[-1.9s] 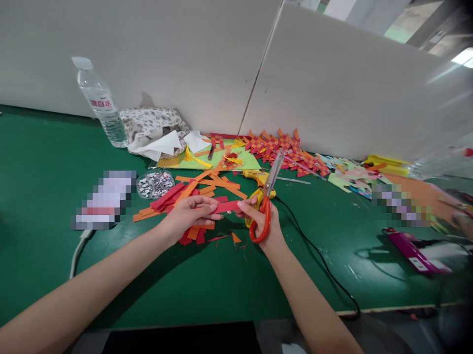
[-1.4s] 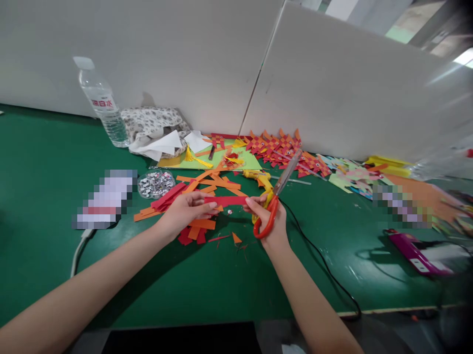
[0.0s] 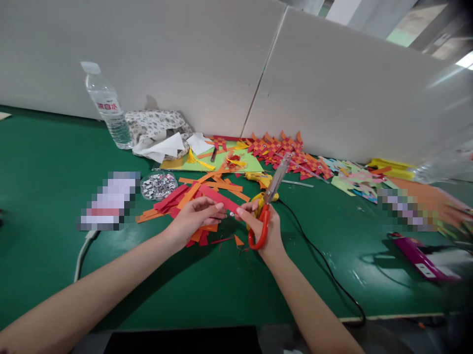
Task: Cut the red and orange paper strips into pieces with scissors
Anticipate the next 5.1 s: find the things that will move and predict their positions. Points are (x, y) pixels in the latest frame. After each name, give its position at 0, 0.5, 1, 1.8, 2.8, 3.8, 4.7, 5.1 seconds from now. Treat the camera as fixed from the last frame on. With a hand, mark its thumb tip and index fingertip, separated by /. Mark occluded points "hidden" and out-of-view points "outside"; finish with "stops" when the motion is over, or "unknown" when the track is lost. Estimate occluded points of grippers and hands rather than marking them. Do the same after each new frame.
scissors with red and yellow handles: (266, 201) (239, 208) (237, 213) (236, 213) (256, 202) (269, 199) (256, 204) (263, 200)
long folded red paper strip: (220, 200) (207, 186) (209, 189) (210, 191) (218, 199) (224, 201) (213, 243) (219, 235)
left hand: (224, 206)/(219, 208) (213, 191)/(208, 197) (214, 196)/(211, 200) (216, 196)/(210, 199) (223, 204)/(217, 207) (210, 189)/(207, 192) (227, 235)/(225, 237) (229, 226)/(223, 227)
right hand: (239, 209)/(254, 210) (228, 219)/(243, 218) (226, 223)/(239, 219) (224, 223)/(240, 222) (227, 215)/(246, 211) (241, 206)/(258, 208) (230, 223)/(247, 216) (234, 213)/(251, 211)

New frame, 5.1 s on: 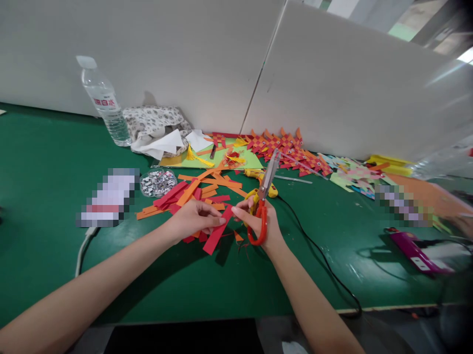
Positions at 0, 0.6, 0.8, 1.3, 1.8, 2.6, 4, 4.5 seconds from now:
scissors with red and yellow handles: (262, 196) (260, 197) (259, 197) (259, 197) (257, 198) (233, 207) (225, 215) (225, 215)
long folded red paper strip: (218, 230) (218, 238) (217, 238) (218, 238) (218, 239) (213, 202) (207, 197) (207, 197)
left hand: (228, 221)/(222, 223) (228, 225)/(223, 224) (228, 225)/(222, 225) (228, 224)/(223, 223) (229, 223)/(224, 223) (209, 188)/(206, 190) (200, 183)/(197, 185) (199, 183)/(197, 184)
right hand: (234, 209)/(250, 207) (231, 214)/(248, 211) (231, 213)/(247, 210) (231, 214)/(247, 210) (229, 214)/(246, 210) (220, 222)/(235, 216) (212, 227)/(233, 224) (211, 226)/(233, 225)

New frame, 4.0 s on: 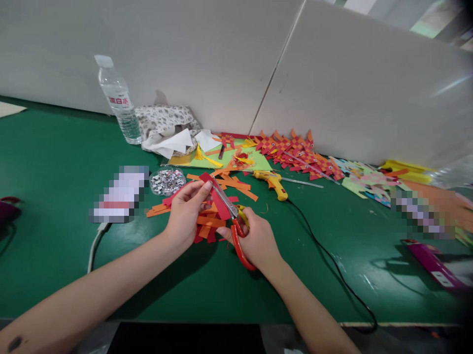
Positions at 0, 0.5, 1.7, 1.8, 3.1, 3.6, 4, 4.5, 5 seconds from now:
scissors with red and yellow handles: (234, 217) (235, 217) (238, 215) (238, 214) (241, 213) (248, 209) (273, 199) (264, 197) (251, 192)
long folded red paper strip: (218, 199) (218, 199) (219, 202) (219, 202) (223, 206) (222, 220) (223, 217) (209, 223) (205, 236)
left hand: (213, 184)/(208, 186) (211, 184)/(208, 185) (217, 186)/(215, 189) (217, 187)/(214, 189) (226, 194)/(224, 197) (231, 200)/(228, 201) (229, 204)/(225, 202) (215, 209)/(214, 200) (219, 207)/(227, 202)
right hand: (222, 229)/(243, 227) (221, 228)/(243, 228) (225, 225)/(244, 227) (226, 225)/(244, 226) (227, 224)/(247, 227) (235, 217)/(254, 224) (261, 197)/(260, 211) (254, 204)/(263, 207) (255, 197)/(256, 197)

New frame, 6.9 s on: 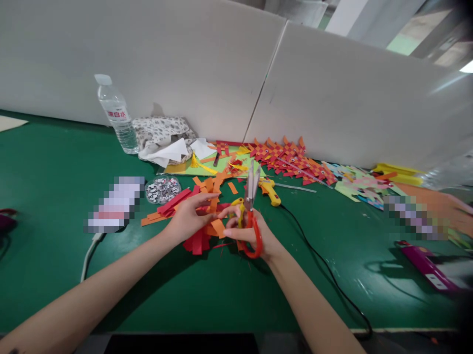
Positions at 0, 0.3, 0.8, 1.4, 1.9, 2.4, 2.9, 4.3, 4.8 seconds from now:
scissors with red and yellow handles: (249, 207) (263, 199) (271, 196) (257, 198) (261, 201) (275, 197) (273, 198) (273, 197) (255, 200)
long folded red paper strip: (197, 242) (198, 243) (198, 246) (198, 244) (199, 247) (198, 243) (199, 238) (199, 236) (199, 230)
folded orange paper strip: (217, 222) (230, 220) (230, 212) (223, 216) (227, 224) (236, 212) (232, 207) (231, 206) (218, 208)
left hand: (217, 214)/(219, 196) (219, 214)/(224, 203) (226, 224)/(225, 216) (227, 223)/(219, 221) (229, 231)/(224, 229) (225, 220)/(223, 215) (217, 204)/(210, 202) (215, 204)/(210, 198) (205, 191)/(201, 184)
right hand: (226, 233)/(239, 219) (237, 221)/(249, 214) (245, 208)/(255, 205) (240, 207)/(243, 208) (233, 215)/(248, 210) (249, 200)/(262, 202) (248, 200)/(260, 203) (247, 202)/(260, 204) (232, 218)/(244, 213)

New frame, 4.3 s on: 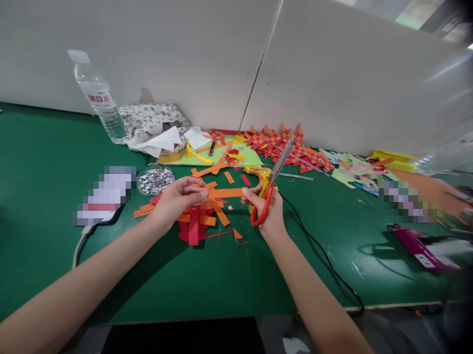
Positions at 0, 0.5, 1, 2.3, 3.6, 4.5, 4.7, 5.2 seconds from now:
scissors with red and yellow handles: (270, 184) (251, 187) (252, 187) (249, 189) (252, 190) (250, 192) (249, 189) (236, 197)
long folded red paper strip: (194, 225) (194, 220) (193, 229) (191, 231) (193, 235) (188, 248) stops
folded orange paper strip: (225, 193) (213, 195) (209, 187) (207, 195) (210, 186) (206, 187) (199, 182) (183, 183)
left hand: (210, 193)/(204, 186) (198, 179)/(195, 173) (218, 195)/(213, 199) (215, 195)/(207, 204) (224, 211)/(220, 212) (222, 206)/(220, 208) (217, 197)/(211, 203) (205, 192)/(208, 191)
right hand: (244, 189)/(256, 191) (228, 206)/(240, 201) (226, 203)/(239, 200) (223, 206)/(236, 201) (224, 201)/(240, 200) (221, 202)/(237, 202) (228, 197)/(240, 197) (227, 207)/(240, 193)

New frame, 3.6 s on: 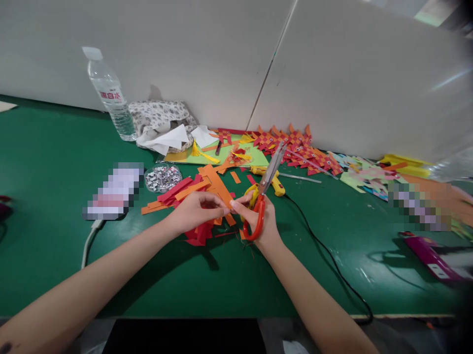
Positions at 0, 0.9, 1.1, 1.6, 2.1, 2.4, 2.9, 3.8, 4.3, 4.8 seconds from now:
scissors with red and yellow handles: (261, 192) (259, 193) (258, 191) (244, 198) (257, 189) (256, 189) (263, 187) (235, 199) (232, 203) (232, 203)
long folded red paper strip: (201, 234) (196, 247) (196, 247) (198, 246) (194, 261) (201, 269) (201, 269) (200, 260) stops
folded orange paper strip: (218, 186) (214, 187) (207, 182) (192, 182) (210, 227) (208, 230) (217, 215) (216, 192) stops
left hand: (232, 212)/(228, 213) (230, 207)/(227, 209) (225, 197)/(219, 203) (213, 192)/(216, 191) (215, 203)/(224, 204) (220, 208)/(230, 206) (228, 207)/(225, 210) (214, 182)/(211, 183) stops
right hand: (232, 202)/(248, 201) (230, 203)/(245, 203) (236, 198)/(248, 198) (235, 208)/(247, 194) (236, 199)/(245, 200) (231, 208)/(244, 203) (235, 202)/(250, 197) (224, 212)/(241, 208) (219, 217)/(236, 212) (217, 217)/(236, 210)

